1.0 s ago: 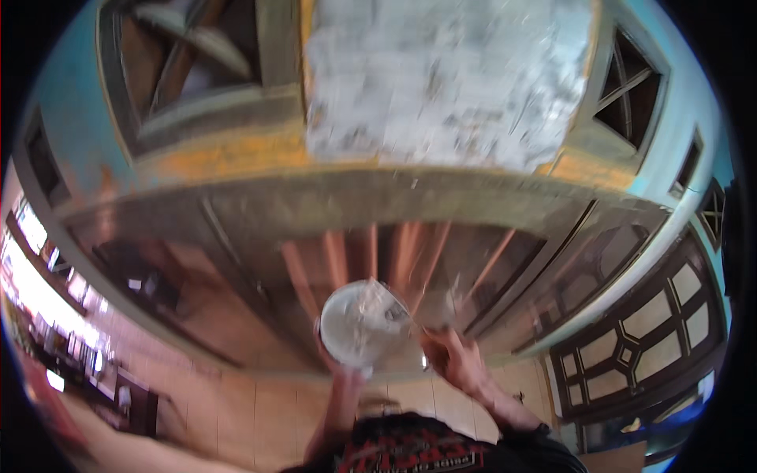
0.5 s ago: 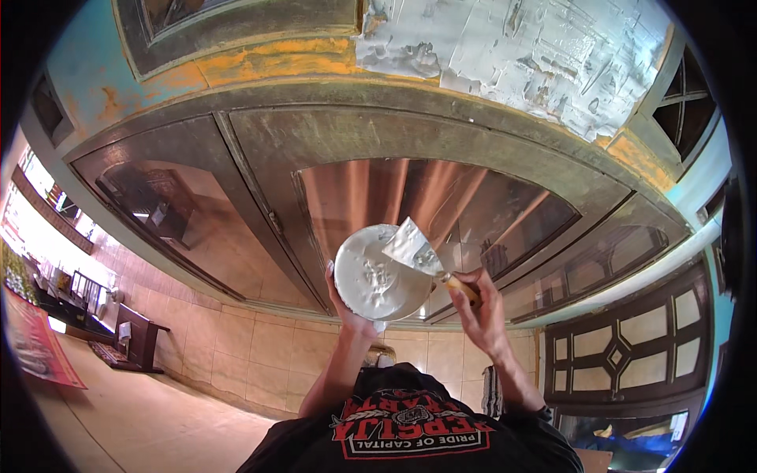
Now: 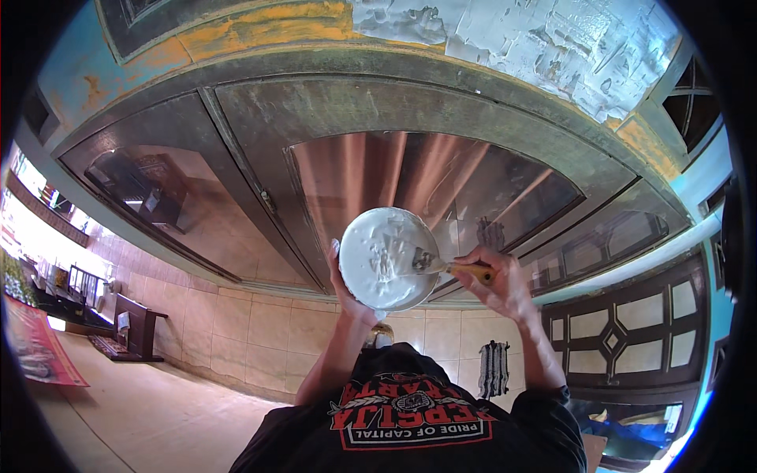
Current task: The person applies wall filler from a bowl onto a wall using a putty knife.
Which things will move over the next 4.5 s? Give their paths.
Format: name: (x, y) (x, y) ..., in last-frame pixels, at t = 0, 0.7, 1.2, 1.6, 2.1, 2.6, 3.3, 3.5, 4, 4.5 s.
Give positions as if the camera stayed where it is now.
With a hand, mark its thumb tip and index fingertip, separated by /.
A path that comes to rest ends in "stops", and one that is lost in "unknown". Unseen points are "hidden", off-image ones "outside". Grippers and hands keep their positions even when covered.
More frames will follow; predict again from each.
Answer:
putty knife with wooden handle: (433, 264) (435, 252) (442, 247) (440, 251) (458, 250) (435, 254) (435, 249) (436, 250) (453, 254) (425, 257)
right hand: (458, 275)/(460, 264) (461, 268)/(462, 262) (471, 269)/(465, 263) (462, 280)/(467, 267) (464, 289)/(476, 269) (458, 285)/(465, 272) (462, 281)/(467, 270) (472, 279)/(467, 271) (470, 296)/(482, 277) (460, 287)/(453, 284)

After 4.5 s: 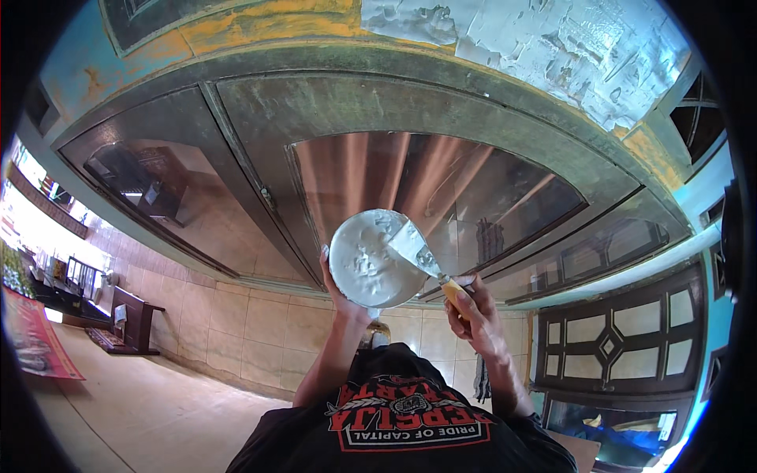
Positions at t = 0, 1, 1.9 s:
round bowl of white filler: (378, 259) (390, 259) (398, 253)
putty knife with wooden handle: (426, 260) (439, 257) (471, 256)
left hand: (319, 252)/(358, 231) (329, 249)/(370, 228) (338, 238)/(383, 221)
right hand: (460, 292)/(453, 288) (473, 285)/(455, 295) (500, 278)/(477, 286)

